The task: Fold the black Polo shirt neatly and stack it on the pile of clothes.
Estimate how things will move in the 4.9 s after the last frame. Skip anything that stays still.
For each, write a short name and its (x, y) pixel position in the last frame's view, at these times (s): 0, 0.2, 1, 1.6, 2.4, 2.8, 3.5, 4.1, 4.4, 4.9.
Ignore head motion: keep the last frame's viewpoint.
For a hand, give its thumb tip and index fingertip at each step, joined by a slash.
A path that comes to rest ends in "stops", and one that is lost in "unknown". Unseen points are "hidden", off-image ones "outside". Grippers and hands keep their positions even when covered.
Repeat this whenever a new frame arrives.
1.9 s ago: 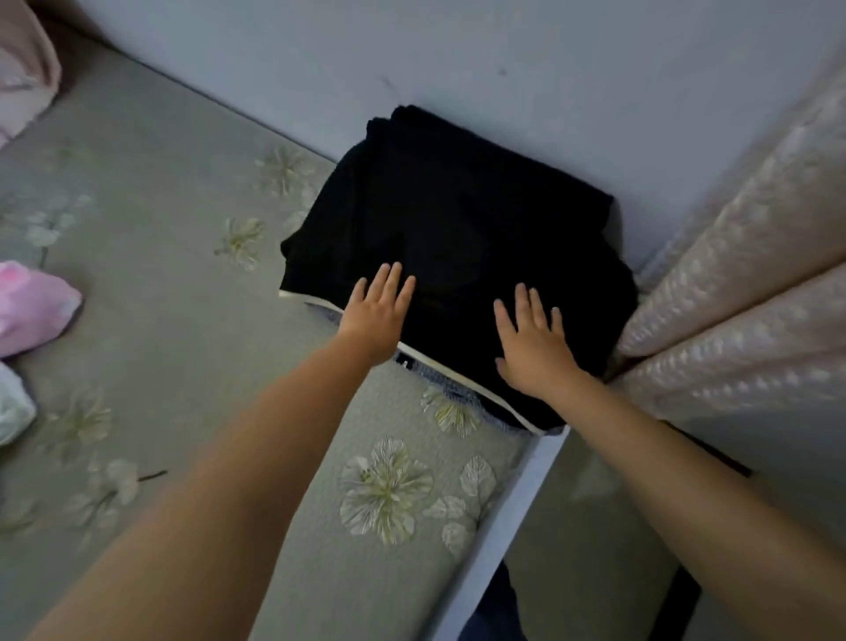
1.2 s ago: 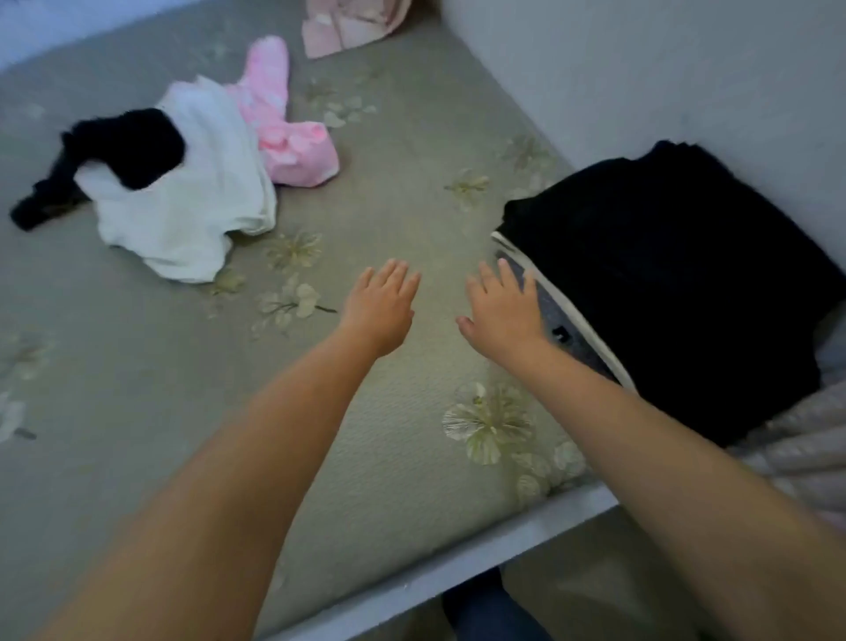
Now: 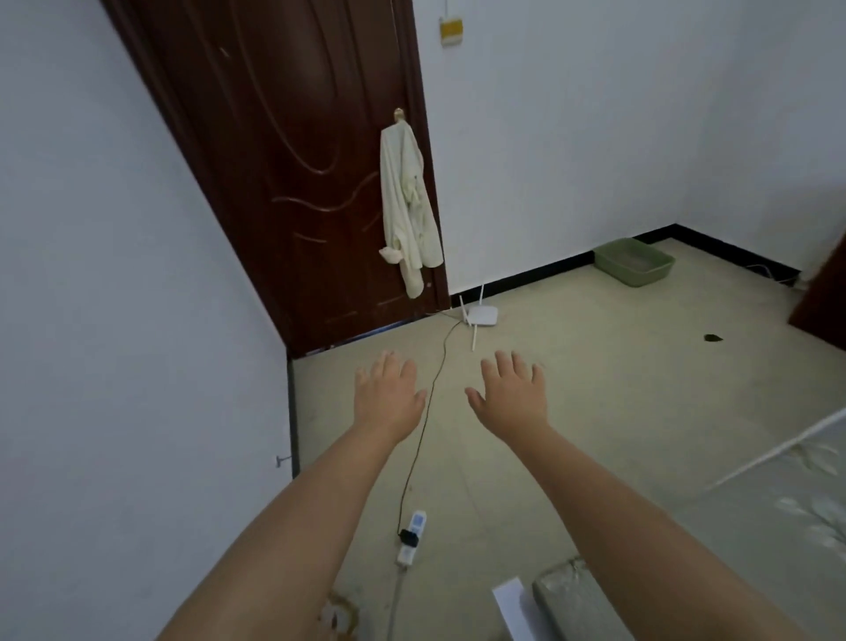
left hand: (423, 384)/(409, 357) (389, 343)/(377, 318) (638, 280)/(643, 268) outside outside outside outside outside outside outside
right hand: (467, 385)/(484, 357) (447, 352)/(461, 329) (687, 343)/(710, 344) outside outside outside outside outside outside outside

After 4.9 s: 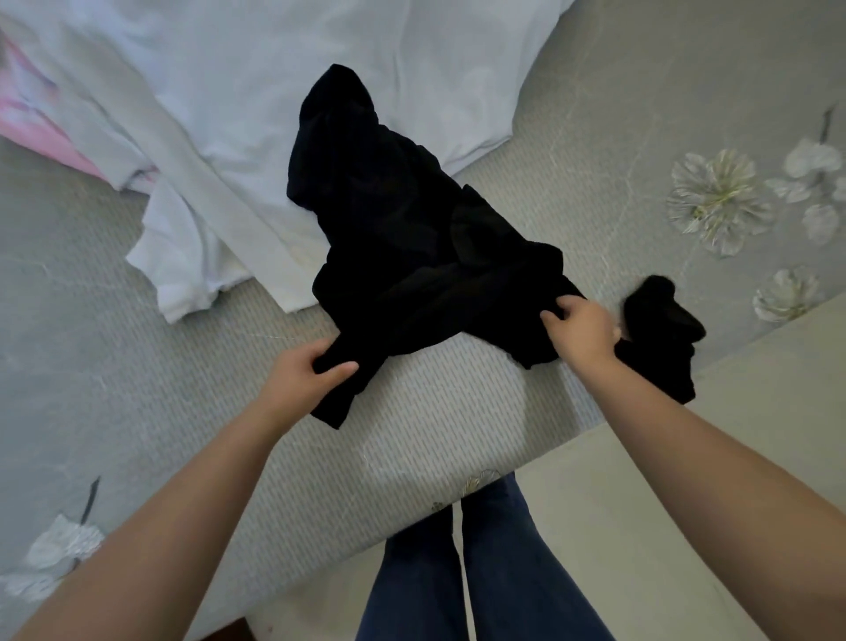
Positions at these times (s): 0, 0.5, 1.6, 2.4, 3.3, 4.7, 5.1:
black polo shirt with tan trim: (416, 251) (420, 302) (534, 358) (564, 366) outside (32, 575) (190, 382)
left hand: (354, 357)/(354, 350) (240, 429)/(240, 435) (446, 369)/(436, 323) (570, 313)/(575, 278) unknown
right hand: (545, 309)/(556, 298) (499, 442)/(490, 447) (680, 355)/(671, 364) (733, 359)/(720, 372) unknown

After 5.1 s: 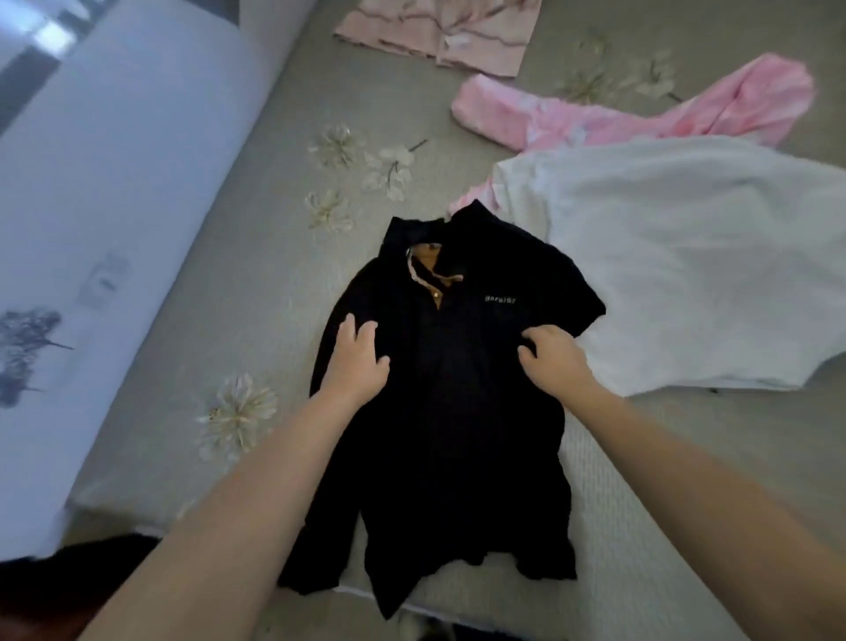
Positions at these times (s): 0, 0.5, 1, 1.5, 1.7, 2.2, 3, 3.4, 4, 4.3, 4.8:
black polo shirt with tan trim: (456, 403) (452, 384) (450, 399) (449, 406) (449, 406) (461, 394) (462, 415) (443, 405) (435, 410) (449, 401) (491, 395)
left hand: (386, 355)/(370, 319) (376, 513)/(365, 498) (359, 525)/(354, 509) (357, 525)/(358, 477) (408, 467)/(399, 423) (424, 476)/(419, 417) (432, 436)/(422, 398) (327, 415)/(316, 391) (341, 368)/(344, 348) (439, 336)/(446, 319) (600, 312)/(587, 307)
right hand: (520, 344)/(524, 333) (565, 489)/(567, 501) (604, 510)/(600, 526) (586, 457)/(594, 447) (558, 347)/(577, 329) (632, 289)/(619, 285) (529, 322)/(536, 290) (430, 277)/(438, 254) (463, 380)/(464, 356) (566, 379)/(583, 350) (583, 375)/(587, 360)

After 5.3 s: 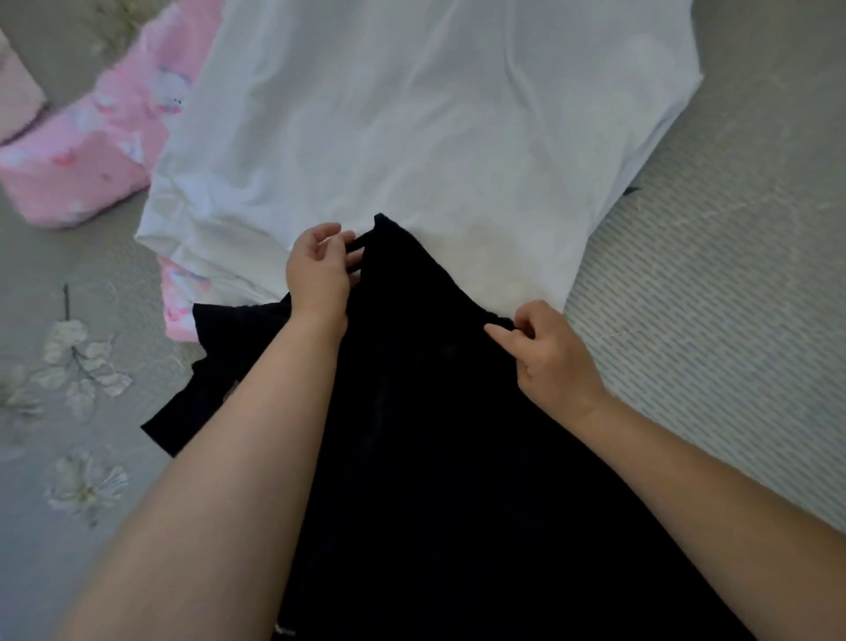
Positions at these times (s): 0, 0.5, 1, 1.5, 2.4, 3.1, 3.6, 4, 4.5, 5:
black polo shirt with tan trim: (423, 463) (430, 502) (427, 514) (391, 530) outside (390, 636) (434, 517) (410, 547) (421, 506) (393, 556)
left hand: (338, 238)/(344, 230) (298, 501)/(294, 499) (236, 513)/(233, 533) outside outside outside/(109, 581) (269, 590)/(248, 575) (149, 605)/(157, 602) (259, 611)/(238, 575) (145, 615)/(167, 628)
right hand: (502, 341)/(502, 334) (464, 399)/(427, 379) (442, 404)/(407, 375) (458, 591)/(432, 545) outside (468, 604)/(446, 521) (361, 404)/(370, 336) (422, 317)/(403, 330) (445, 326)/(480, 348) (431, 316)/(421, 322)

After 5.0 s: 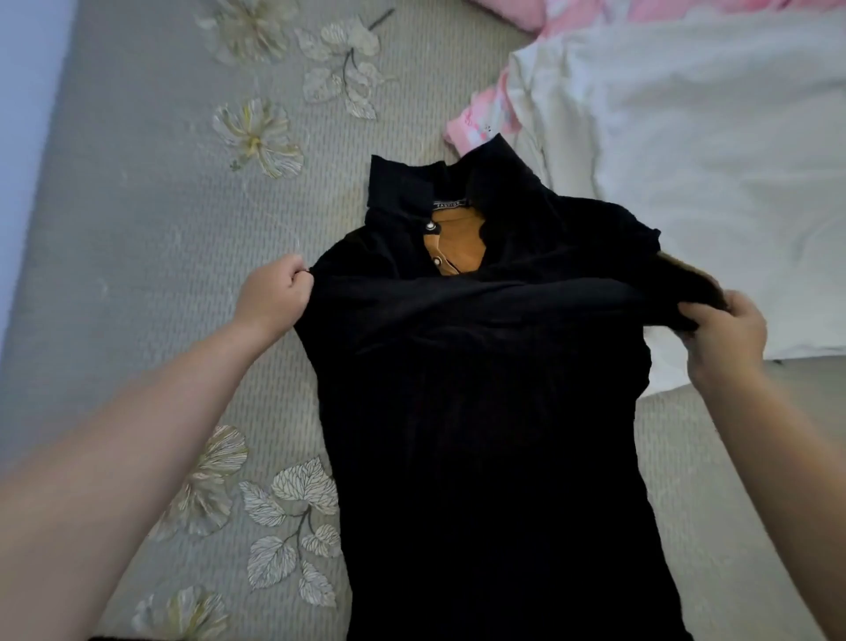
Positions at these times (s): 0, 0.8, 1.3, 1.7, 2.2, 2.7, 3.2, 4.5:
black polo shirt with tan trim: (482, 403) (476, 403) (482, 405) (477, 406) (479, 399) (488, 387) (479, 405) (496, 562)
left hand: (299, 269)/(299, 292) (332, 328)/(331, 331) (376, 337)/(374, 316) (355, 284)/(351, 294) (362, 259)/(353, 273) (415, 460)/(402, 408) (390, 602)/(345, 579) outside
right hand: (678, 306)/(697, 302) (684, 256)/(690, 246) (631, 307)/(640, 346) (702, 291)/(689, 285) (693, 284)/(700, 305) (595, 378)/(599, 341) (659, 623)/(673, 614) outside

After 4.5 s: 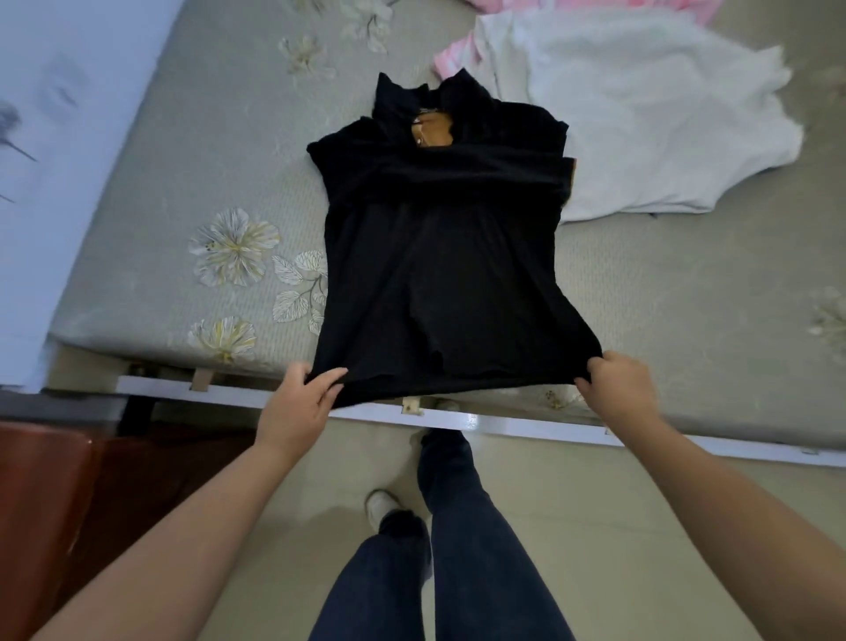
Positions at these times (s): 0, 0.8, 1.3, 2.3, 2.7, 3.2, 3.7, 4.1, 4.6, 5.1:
black polo shirt with tan trim: (443, 244) (451, 267) (456, 271) (459, 317) (454, 243) (437, 198) (436, 218) (433, 201) (448, 212) (469, 223)
left hand: (330, 386)/(333, 368) (325, 450)/(338, 429) (335, 452)/(339, 439) (230, 472)/(228, 429) (214, 298)/(219, 260) (281, 132)/(276, 134) (317, 152)/(305, 143) (404, 216)/(392, 205) (410, 237)/(413, 212) (541, 175)/(572, 175)
right hand: (580, 372)/(595, 372) (628, 414)/(618, 404) (658, 423)/(637, 405) (738, 452)/(728, 439) (710, 283)/(699, 279) (591, 126)/(585, 132) (548, 138)/(552, 129) (484, 208)/(490, 197) (541, 229)/(572, 232) (541, 236)/(552, 252)

